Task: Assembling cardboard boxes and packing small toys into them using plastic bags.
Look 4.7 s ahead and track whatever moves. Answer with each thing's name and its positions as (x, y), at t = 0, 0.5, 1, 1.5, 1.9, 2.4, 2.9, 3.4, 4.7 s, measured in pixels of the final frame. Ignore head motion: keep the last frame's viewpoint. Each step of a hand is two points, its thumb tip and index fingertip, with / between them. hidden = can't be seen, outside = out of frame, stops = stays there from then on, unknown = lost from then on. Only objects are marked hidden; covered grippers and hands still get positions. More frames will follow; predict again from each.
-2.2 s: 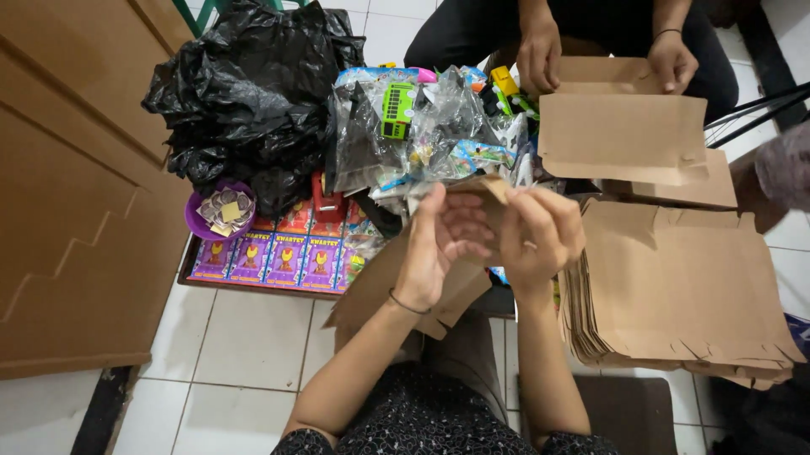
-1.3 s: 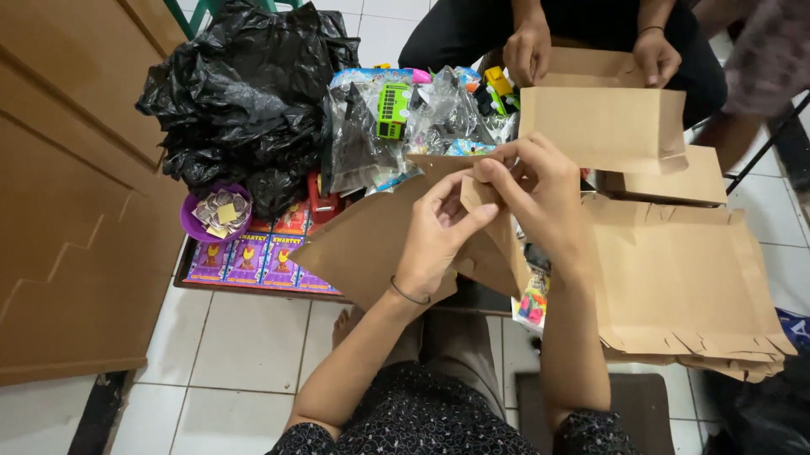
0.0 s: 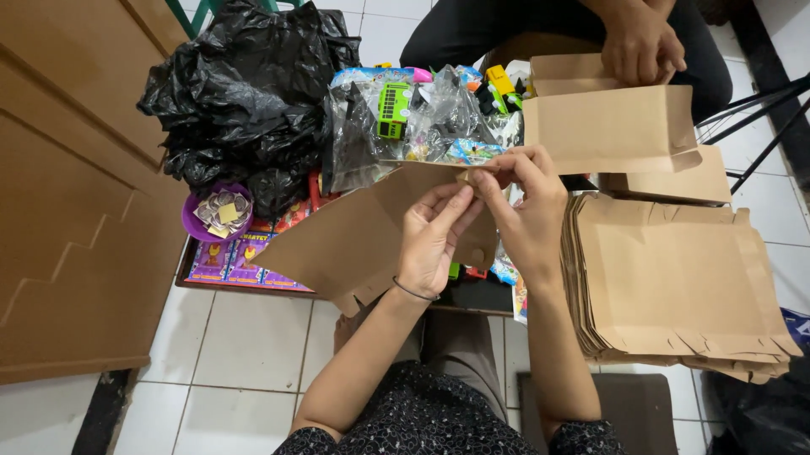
brown cardboard clamshell box: (386, 231) (386, 227) (387, 231) (387, 243) (382, 238) (377, 228) (389, 244) (398, 243) (422, 231)
left hand: (465, 191)/(466, 186) (461, 192)/(465, 182) (467, 195)/(466, 183) (471, 196)/(467, 186) (470, 194)/(466, 187) (463, 193)/(463, 186) (471, 190)/(458, 186) (464, 177)/(479, 169) (423, 199)/(446, 229)
right hand: (475, 170)/(483, 166) (474, 169)/(487, 171) (471, 179)/(483, 179) (478, 181)/(481, 179) (478, 187)/(482, 183) (465, 194)/(472, 175) (482, 176)/(479, 172) (491, 185)/(482, 177) (540, 206)/(530, 205)

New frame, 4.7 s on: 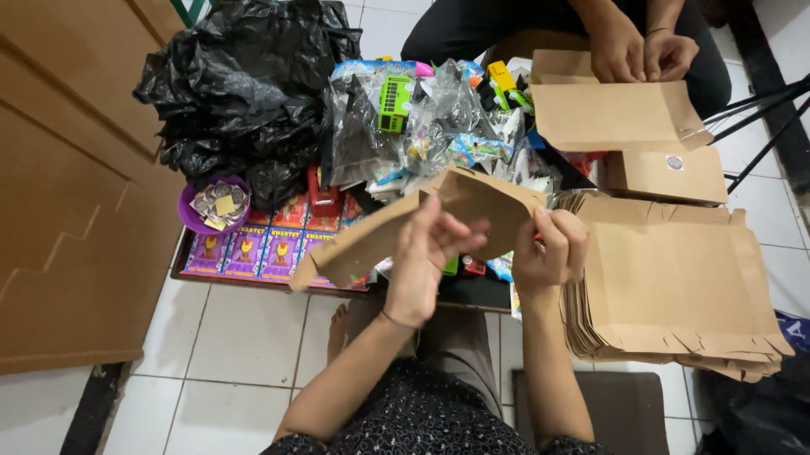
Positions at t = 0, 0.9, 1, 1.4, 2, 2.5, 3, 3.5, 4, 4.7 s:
left hand: (426, 199)/(449, 229) (458, 199)/(457, 199) (462, 204)/(461, 203) (477, 202)/(472, 209) (488, 216)/(475, 201) (477, 205)/(484, 197) (486, 199)/(474, 203) (479, 207)/(472, 196) (474, 193)/(470, 200) (476, 204)/(492, 180)
right hand: (544, 208)/(535, 206) (473, 205)/(476, 179) (482, 208)/(476, 190) (494, 196)/(492, 192) (486, 200)/(488, 197) (492, 199)/(493, 196) (488, 206)/(485, 201) (486, 201)/(483, 192) (481, 201)/(477, 193) (501, 188)/(496, 184)

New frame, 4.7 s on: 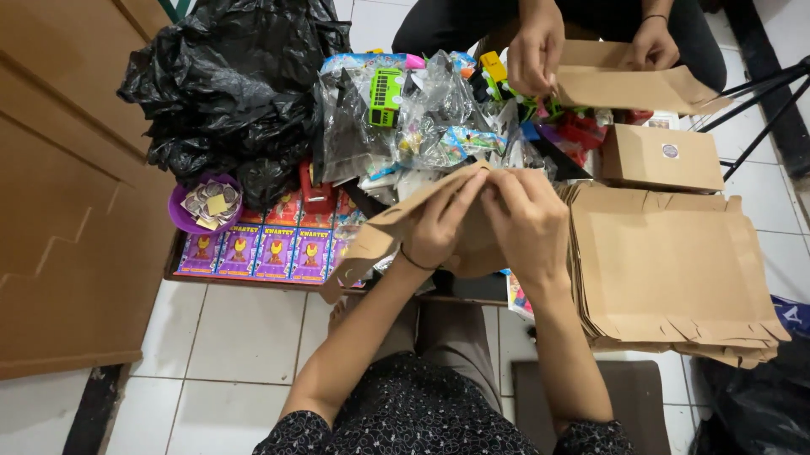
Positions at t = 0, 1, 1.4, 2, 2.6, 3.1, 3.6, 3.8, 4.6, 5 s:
brown cardboard clamshell box: (428, 227) (442, 211) (444, 206) (454, 220) (456, 221) (453, 219) (451, 222) (451, 224) (448, 223) (449, 217)
left hand: (469, 198)/(484, 173) (426, 186)/(436, 181) (437, 173)/(440, 170) (471, 192)/(463, 185) (481, 189)/(475, 188) (484, 192)/(474, 194) (482, 192)/(480, 190) (487, 193)/(485, 186) (475, 189)/(474, 185) (481, 172)/(485, 176)
right hand: (493, 181)/(488, 176) (532, 191)/(549, 195) (477, 181)/(472, 179) (495, 182)/(501, 184) (492, 180)/(498, 176) (496, 175)/(502, 175) (496, 185)/(501, 177) (497, 187)/(499, 182) (484, 193)/(497, 166) (494, 177)/(491, 172)

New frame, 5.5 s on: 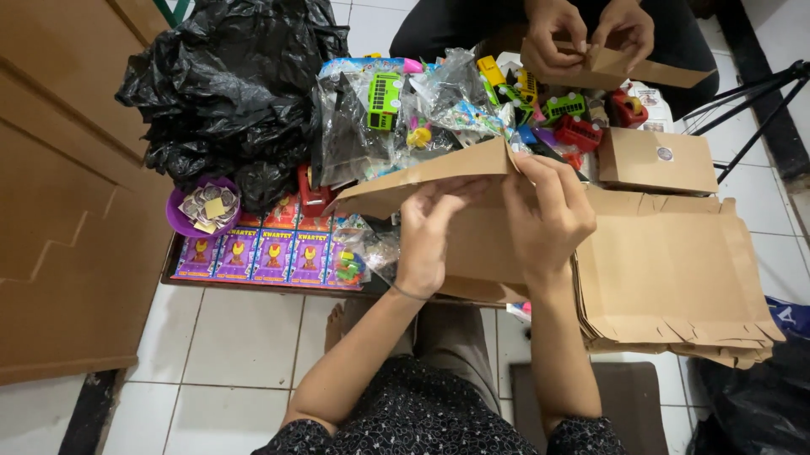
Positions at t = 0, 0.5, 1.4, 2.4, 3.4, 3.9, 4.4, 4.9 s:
brown cardboard clamshell box: (462, 217) (470, 211) (424, 216) (416, 204) (421, 226) (413, 219) (414, 223) (399, 210)
left hand: (462, 192)/(473, 174) (386, 162)/(400, 168) (427, 175)/(433, 158) (467, 182)/(467, 164) (480, 204)/(472, 185) (474, 198)/(472, 180) (473, 197)/(473, 179) (475, 192)/(472, 176)
right hand: (525, 165)/(514, 161) (584, 169)/(585, 170) (496, 181)/(471, 162) (511, 208)/(475, 172) (476, 177)/(478, 175) (476, 166)/(481, 166) (479, 168)/(481, 166) (480, 175)/(482, 173)

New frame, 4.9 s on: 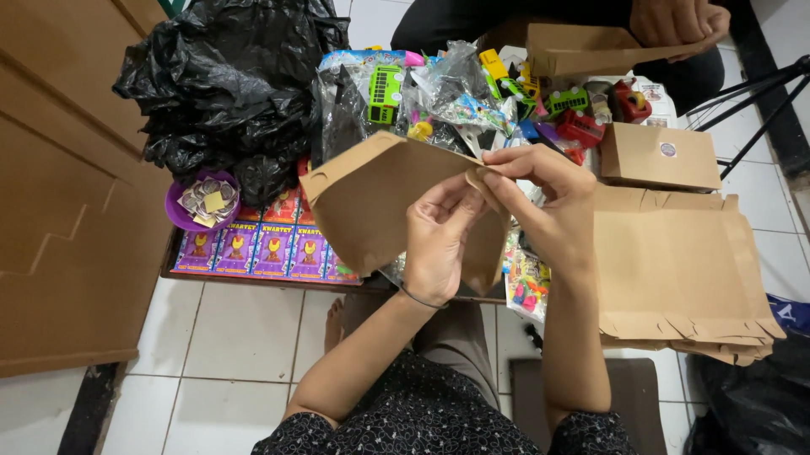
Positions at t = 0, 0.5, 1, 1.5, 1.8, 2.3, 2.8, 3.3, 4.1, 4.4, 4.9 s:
brown cardboard clamshell box: (402, 209) (407, 202) (405, 206) (401, 233) (389, 233) (385, 239) (401, 234) (399, 231) (392, 208) (434, 186) (437, 195)
left hand: (480, 191)/(477, 175) (477, 191)/(476, 169) (465, 183)/(468, 169) (464, 179)/(465, 175) (467, 176)/(472, 173) (474, 176)/(469, 176) (479, 178)/(487, 150) (474, 161)/(482, 153) (482, 155)/(494, 147) (426, 193)/(429, 193) (409, 142)/(424, 142)
right hand: (485, 174)/(487, 172) (480, 174)/(481, 170) (479, 168)/(474, 162) (468, 173)/(472, 165) (476, 166)/(470, 158) (484, 163)/(476, 160) (484, 166)/(480, 163) (490, 165)/(481, 160) (505, 165)/(501, 165) (554, 166)/(549, 161) (539, 211)/(544, 221)

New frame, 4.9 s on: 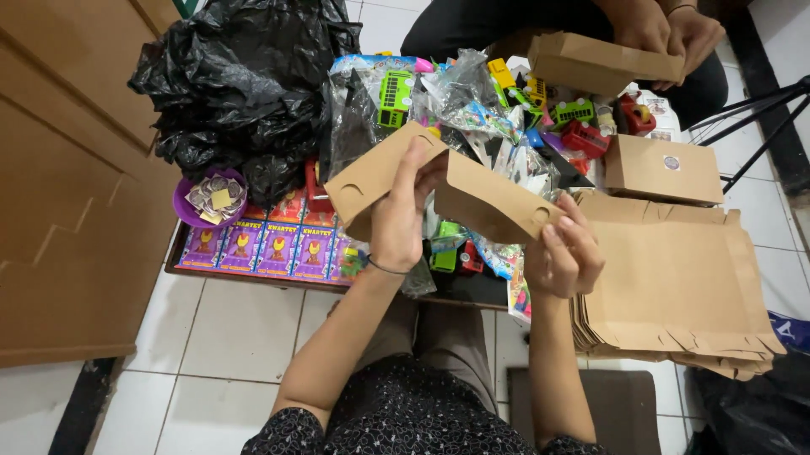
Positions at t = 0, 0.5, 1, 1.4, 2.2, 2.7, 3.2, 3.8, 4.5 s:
brown cardboard clamshell box: (443, 196) (461, 191) (449, 204) (443, 171) (453, 182) (458, 185) (465, 205) (464, 207) (446, 193)
left hand: (418, 143)/(432, 144) (488, 207)/(478, 176) (400, 182)/(413, 162) (363, 161)/(367, 198) (374, 184)/(382, 183) (378, 178)/(389, 180) (422, 172)/(357, 129) (460, 173)/(458, 183) (435, 174)/(432, 170)
right hand: (544, 215)/(548, 224) (557, 179)/(544, 170) (486, 147)/(510, 60) (536, 185)/(521, 180) (525, 213)/(526, 200) (512, 201)/(550, 158) (498, 194)/(500, 179) (494, 190)/(489, 180) (515, 177)/(503, 175)

